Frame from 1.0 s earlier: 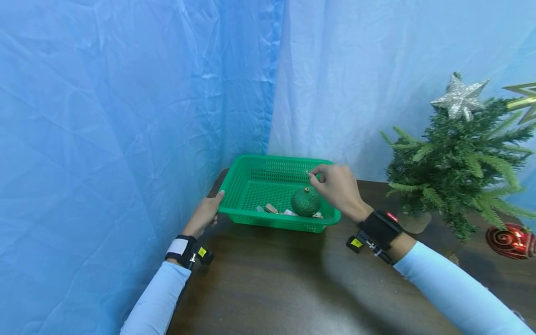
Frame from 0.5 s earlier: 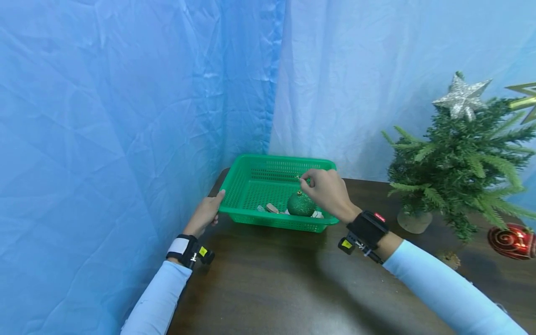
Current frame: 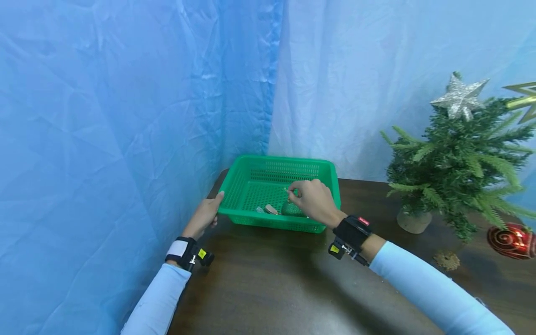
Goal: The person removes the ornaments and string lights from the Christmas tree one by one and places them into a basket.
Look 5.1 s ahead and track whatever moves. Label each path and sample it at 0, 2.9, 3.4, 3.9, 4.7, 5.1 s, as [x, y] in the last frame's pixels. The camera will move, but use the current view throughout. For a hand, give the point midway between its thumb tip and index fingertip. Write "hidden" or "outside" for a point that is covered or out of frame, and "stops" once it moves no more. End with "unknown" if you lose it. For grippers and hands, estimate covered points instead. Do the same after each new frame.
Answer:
green glitter ball ornament: [291, 208] [313, 193] stops
gold star tree topper: [530, 99] hidden hidden [492, 89] [456, 103] [437, 113]

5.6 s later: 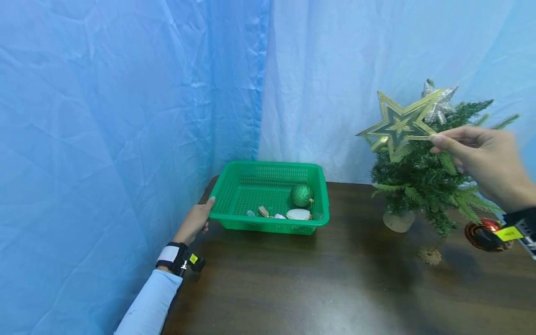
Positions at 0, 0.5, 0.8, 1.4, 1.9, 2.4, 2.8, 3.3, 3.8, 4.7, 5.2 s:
gold star tree topper: [399, 126] [385, 132] [376, 135] [362, 142] [350, 146] [341, 150] [333, 155] [320, 159] [312, 161] [296, 167] [288, 172]
right hand: [428, 141] [413, 148] [405, 150] [390, 156] [377, 158] [368, 162] [358, 165] [345, 168] [336, 170] [318, 176] [310, 180]

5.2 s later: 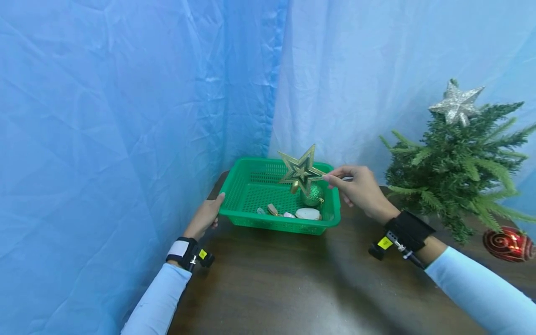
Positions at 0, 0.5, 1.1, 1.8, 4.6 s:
gold star tree topper: [300, 170] [287, 179] [276, 186] [264, 195] [261, 199]
right hand: [323, 180] [308, 185] [296, 192] [282, 201] [480, 83]

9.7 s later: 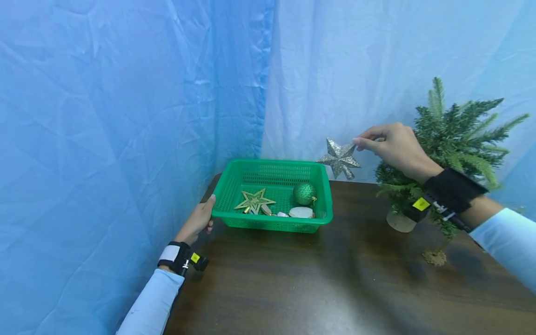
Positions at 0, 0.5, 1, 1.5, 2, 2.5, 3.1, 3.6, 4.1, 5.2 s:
silver glitter star: [339, 159] [334, 164] [330, 167] [324, 170] [316, 177] [306, 183] [298, 193] [295, 196] [294, 197] [287, 205]
right hand: [352, 143] [347, 148] [342, 151] [336, 154] [326, 161] [316, 168] [306, 179] [304, 182] [302, 183] [293, 192]

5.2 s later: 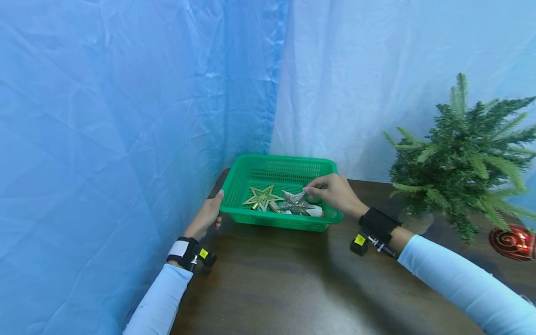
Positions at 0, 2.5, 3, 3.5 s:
silver glitter star: [296, 203] [277, 209] stops

